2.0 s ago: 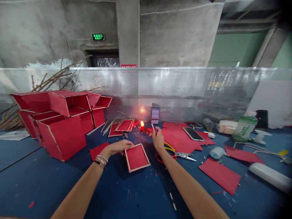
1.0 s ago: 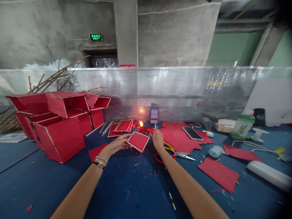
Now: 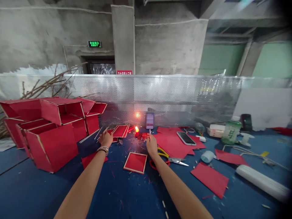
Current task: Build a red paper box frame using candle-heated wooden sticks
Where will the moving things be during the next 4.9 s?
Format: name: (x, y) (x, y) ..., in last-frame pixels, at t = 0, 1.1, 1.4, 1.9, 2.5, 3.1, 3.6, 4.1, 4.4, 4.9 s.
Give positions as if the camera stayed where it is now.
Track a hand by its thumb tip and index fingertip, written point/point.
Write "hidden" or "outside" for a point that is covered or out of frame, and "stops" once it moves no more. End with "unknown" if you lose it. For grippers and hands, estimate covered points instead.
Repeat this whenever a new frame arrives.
red paper panel with wooden stick frame: (136, 162) (136, 162) (136, 162) (136, 162) (135, 154) (136, 151) (136, 150) (137, 150) (136, 151) (135, 152)
red paper panel with wooden stick frame: (120, 131) (118, 133) (117, 135) (115, 138) (116, 136) (114, 138) (116, 138) stops
thin whitish glue stick: (150, 132) (149, 134) (146, 136) (144, 135) (143, 135) (143, 133) (141, 137) (142, 136) (142, 136) (140, 138)
right hand: (148, 139)/(147, 135) (147, 140)/(146, 137) (147, 142)/(143, 141) unknown

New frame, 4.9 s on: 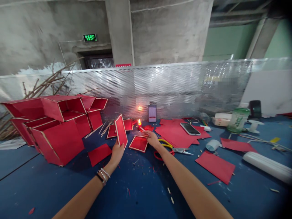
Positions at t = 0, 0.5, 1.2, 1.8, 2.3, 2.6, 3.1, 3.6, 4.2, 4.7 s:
red paper panel with wooden stick frame: (121, 131) (120, 131) (121, 131) (128, 127) (123, 130) (127, 128) stops
left hand: (124, 143)/(124, 138) (123, 142)/(123, 138) (123, 143)/(123, 138) (129, 138)/(129, 132) (127, 140)/(128, 137) (129, 140)/(130, 135) stops
right hand: (148, 140)/(142, 134) (149, 137)/(145, 131) (147, 141)/(140, 132) (147, 140)/(142, 134) (145, 142)/(140, 135) (145, 142)/(140, 134) (148, 139)/(144, 133) (142, 141)/(141, 137) (139, 145)/(140, 136) (139, 145)/(140, 136)

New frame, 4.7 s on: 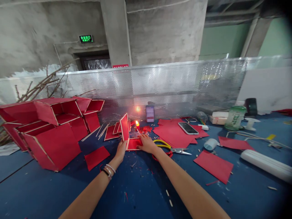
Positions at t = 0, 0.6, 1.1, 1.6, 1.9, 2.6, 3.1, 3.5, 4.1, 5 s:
thin whitish glue stick: (139, 132) (143, 127) (144, 125) (138, 127) (142, 122) stops
right hand: (137, 147)/(138, 137) (148, 134)/(147, 131) (149, 130)/(148, 129) (143, 131)/(139, 130) (146, 130)/(143, 126) stops

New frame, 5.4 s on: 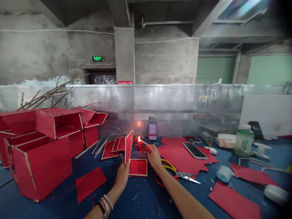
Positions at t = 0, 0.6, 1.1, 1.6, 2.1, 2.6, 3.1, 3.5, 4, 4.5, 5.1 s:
thin whitish glue stick: (145, 143) (145, 143) (145, 143) (145, 143) (144, 143) (145, 143) (145, 141) (144, 145) (137, 155) stops
right hand: (150, 152)/(146, 146) (150, 152)/(146, 146) (150, 152)/(146, 146) (150, 152)/(145, 146) (149, 153)/(145, 147) (150, 153)/(145, 147) (151, 147)/(147, 144) (151, 148)/(147, 144) (144, 154)/(141, 153) stops

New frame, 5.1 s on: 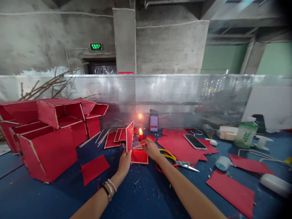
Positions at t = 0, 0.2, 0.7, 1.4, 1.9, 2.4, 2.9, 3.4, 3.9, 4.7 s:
left hand: (130, 150)/(132, 147) (130, 150)/(132, 146) (130, 150)/(132, 146) (130, 150)/(132, 146) (130, 150)/(131, 147) (129, 151)/(131, 146) (130, 151)/(133, 149) (129, 153)/(132, 154) (130, 160)/(132, 150) (130, 158)/(132, 150)
right hand: (143, 145)/(141, 144) (143, 146)/(140, 144) (143, 147)/(140, 146) (143, 148)/(139, 149) (143, 148)/(140, 151) (143, 149)/(141, 153) (143, 146)/(142, 148) stops

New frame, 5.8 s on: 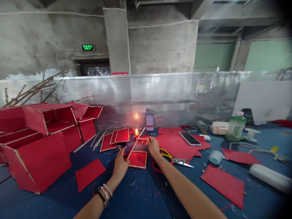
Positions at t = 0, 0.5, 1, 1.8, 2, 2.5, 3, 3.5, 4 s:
red paper panel with wooden stick frame: (135, 145) (125, 141) stops
left hand: (127, 160)/(127, 147) (127, 156)/(128, 151) (129, 154)/(129, 149) (125, 151)/(126, 145) stops
right hand: (148, 138)/(147, 140) (149, 138)/(147, 139) (149, 138)/(146, 136) (146, 138)/(142, 135) (146, 139)/(142, 136) (147, 139)/(143, 134) stops

